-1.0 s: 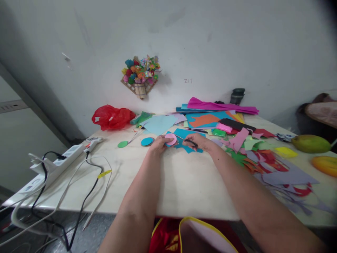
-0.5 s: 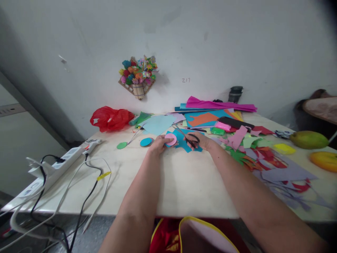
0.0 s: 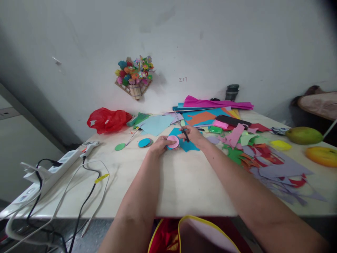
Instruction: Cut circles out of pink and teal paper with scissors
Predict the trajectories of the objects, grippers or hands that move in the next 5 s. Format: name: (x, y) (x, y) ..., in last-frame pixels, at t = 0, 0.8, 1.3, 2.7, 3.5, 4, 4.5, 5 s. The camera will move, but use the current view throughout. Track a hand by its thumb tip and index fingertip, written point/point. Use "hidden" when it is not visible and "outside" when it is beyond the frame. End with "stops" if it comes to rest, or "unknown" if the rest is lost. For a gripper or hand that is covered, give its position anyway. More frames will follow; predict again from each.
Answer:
black-handled scissors: (184, 131) (183, 130) (185, 128) (189, 139) (186, 139) (181, 138) stops
pink paper circle with teal paper backing: (173, 142) (175, 140) (170, 136) (164, 133) (166, 134) (169, 135) stops
left hand: (177, 143)/(177, 142) (180, 141)/(178, 139) (174, 135)/(172, 135) (167, 133)/(165, 132) (169, 133)/(166, 131) (172, 134)/(169, 132) stops
right hand: (177, 136)/(180, 131) (178, 134)/(181, 128) (178, 131)/(182, 129) (185, 139)/(187, 144) (183, 139)/(185, 144) (177, 138)/(180, 142) stops

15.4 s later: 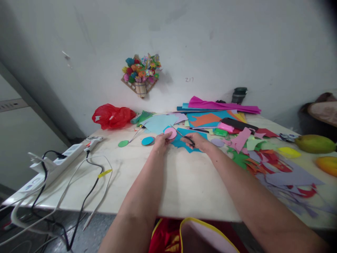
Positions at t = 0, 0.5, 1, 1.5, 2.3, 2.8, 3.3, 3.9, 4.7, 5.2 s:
black-handled scissors: (184, 137) (187, 134) (188, 131) (187, 129) (186, 132) (184, 135) stops
pink paper circle with teal paper backing: (170, 134) (172, 135) (177, 138) (178, 135) (173, 133) (172, 133) (172, 133) (173, 134) stops
left hand: (172, 132)/(169, 132) (174, 134)/(173, 133) (180, 138)/(179, 138) (180, 135)/(178, 135) (176, 131)/(174, 132) (174, 131)/(171, 130) (173, 131)/(172, 131) (175, 133)/(173, 132) stops
right hand: (178, 140)/(186, 142) (181, 137)/(185, 138) (181, 137)/(183, 132) (182, 135)/(184, 129) (179, 134)/(183, 135) (179, 138)/(183, 142) (178, 138)/(183, 141) (181, 136)/(184, 140) (181, 138)/(186, 143) (180, 138)/(186, 143)

